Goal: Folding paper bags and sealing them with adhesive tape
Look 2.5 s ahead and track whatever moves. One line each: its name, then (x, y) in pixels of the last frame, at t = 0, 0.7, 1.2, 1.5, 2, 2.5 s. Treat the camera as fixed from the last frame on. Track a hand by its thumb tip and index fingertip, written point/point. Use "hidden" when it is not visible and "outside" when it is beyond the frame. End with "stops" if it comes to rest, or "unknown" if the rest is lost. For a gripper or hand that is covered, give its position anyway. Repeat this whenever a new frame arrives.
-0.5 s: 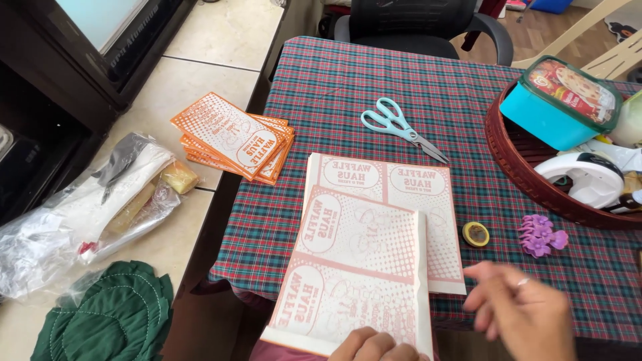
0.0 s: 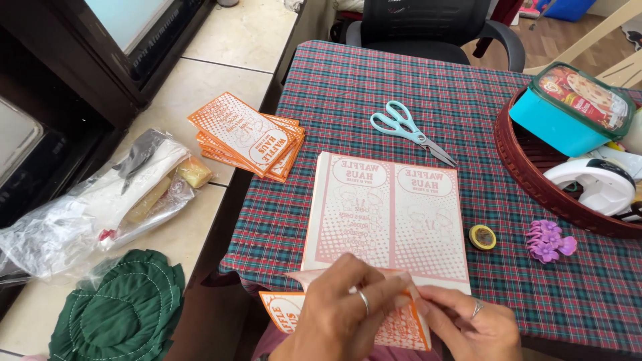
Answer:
orange and white printed paper bag sheet: (351, 313) (369, 307) (365, 321) (363, 318) (376, 319) (420, 197)
left hand: (399, 298)/(407, 276) (383, 275)/(378, 271) (379, 285)/(372, 279) (379, 288)/(371, 280) (383, 296)/(378, 288) (413, 303)/(442, 277)
right hand: (420, 306)/(418, 291) (422, 349)/(422, 323) (428, 329)/(426, 325) (427, 326)/(426, 323) (416, 330)/(430, 293) (495, 267)/(496, 272)

